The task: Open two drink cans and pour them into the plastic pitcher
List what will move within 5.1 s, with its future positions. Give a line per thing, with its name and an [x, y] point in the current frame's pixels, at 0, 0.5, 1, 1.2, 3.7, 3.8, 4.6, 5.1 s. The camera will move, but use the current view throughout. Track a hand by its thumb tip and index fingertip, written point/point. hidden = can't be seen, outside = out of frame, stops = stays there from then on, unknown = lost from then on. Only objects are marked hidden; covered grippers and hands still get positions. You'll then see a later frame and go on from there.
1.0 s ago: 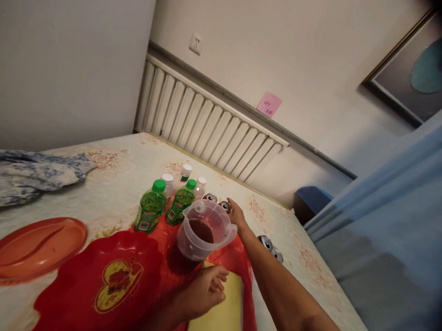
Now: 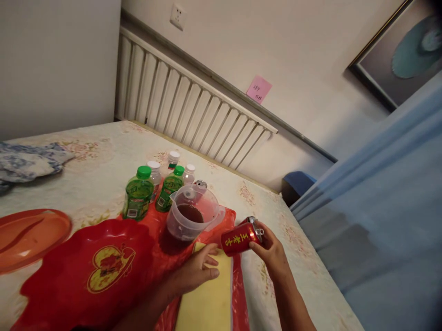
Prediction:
red drink can: [240, 238] [227, 267] [225, 270] [225, 271] [220, 283] [220, 283] [219, 277] [221, 272]
left hand: [219, 273]/[220, 247] [216, 296]/[227, 256] [214, 299]/[227, 259] [215, 300]/[228, 261] [216, 306]/[230, 267] [216, 306]/[230, 267] unknown
right hand: [249, 240]/[253, 221] [238, 276]/[235, 243] [239, 258]/[236, 260] [239, 258]/[237, 261] [234, 265]/[232, 269] [234, 265]/[232, 270] [235, 259]/[232, 261] [234, 261]/[232, 266]

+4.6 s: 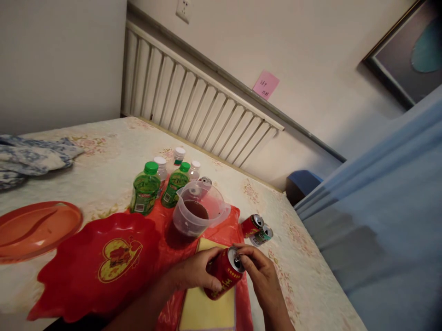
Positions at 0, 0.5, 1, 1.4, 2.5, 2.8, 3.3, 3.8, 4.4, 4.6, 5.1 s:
red drink can: [224, 272] [226, 267] [225, 265] [224, 266] [221, 265] [219, 266] [221, 275] [220, 275] [219, 252] [218, 250] [218, 248]
clear plastic pitcher: [195, 212] [195, 212] [195, 212] [195, 212] [195, 212] [193, 213] [187, 213] [231, 209] [282, 271] [280, 282] [272, 281]
right hand: [240, 255]/[237, 257] [239, 258]/[237, 262] [238, 261]/[236, 264] [237, 262]/[236, 265] [242, 217]/[235, 215] [235, 203]/[219, 212] [226, 197]/[224, 220] [278, 184]/[280, 207] [331, 237]/[341, 275] [325, 250]/[335, 287] [313, 251]/[324, 281]

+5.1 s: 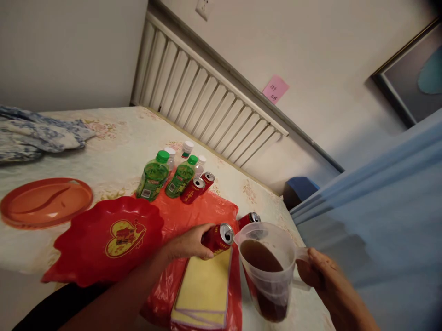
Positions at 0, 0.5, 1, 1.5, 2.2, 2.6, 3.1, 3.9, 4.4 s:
right hand: [307, 247]/[314, 275] [305, 245]/[314, 275] [303, 243]/[313, 272] [301, 242]/[312, 270] stops

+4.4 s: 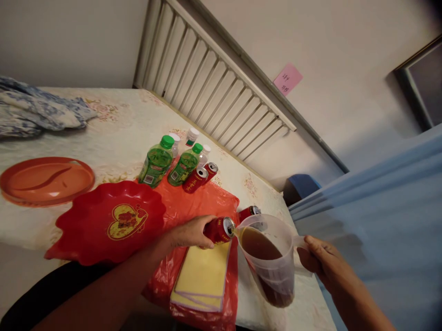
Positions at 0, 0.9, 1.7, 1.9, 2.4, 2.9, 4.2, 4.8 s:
red drink can: [220, 230] [219, 231] [219, 231] [219, 232] [220, 232] [220, 232] [216, 239] [211, 259]
clear plastic pitcher: [269, 258] [268, 259] [268, 259] [268, 259] [267, 259] [266, 259] [263, 234] [217, 195]
left hand: [212, 247]/[223, 224] [212, 248]/[222, 226] [212, 248]/[223, 226] [212, 248]/[222, 226] [212, 248]/[222, 224] [212, 249]/[222, 225] [207, 262]/[220, 231] [198, 288]/[215, 249]
right hand: [304, 235]/[314, 261] [303, 236]/[313, 262] [302, 236]/[313, 261] [302, 235]/[312, 261] [301, 236]/[311, 260] [300, 236]/[311, 261] [303, 225]/[304, 247] [253, 188]/[246, 205]

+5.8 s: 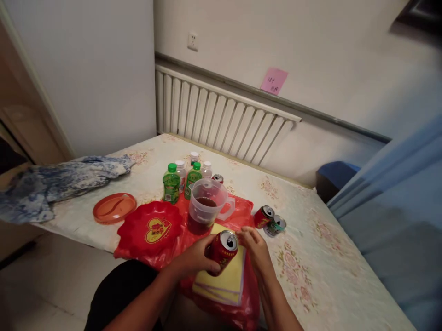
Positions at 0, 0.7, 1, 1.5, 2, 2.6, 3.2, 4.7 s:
red drink can: [221, 252] [261, 274] [268, 276] [267, 276] [269, 280] [268, 280] [293, 269] [290, 229]
left hand: [219, 274]/[228, 240] [264, 297]/[261, 255] [269, 308]/[266, 266] [273, 309]/[268, 272] [276, 317]/[270, 272] [271, 316]/[268, 270] [232, 255]/[232, 241] [229, 253]/[230, 242]
right hand: [244, 231]/[242, 229] [264, 289]/[261, 259] [273, 290]/[269, 264] [273, 300]/[270, 264] [274, 303]/[272, 264] [272, 303]/[271, 270] [293, 276]/[297, 259] [285, 242]/[291, 236]

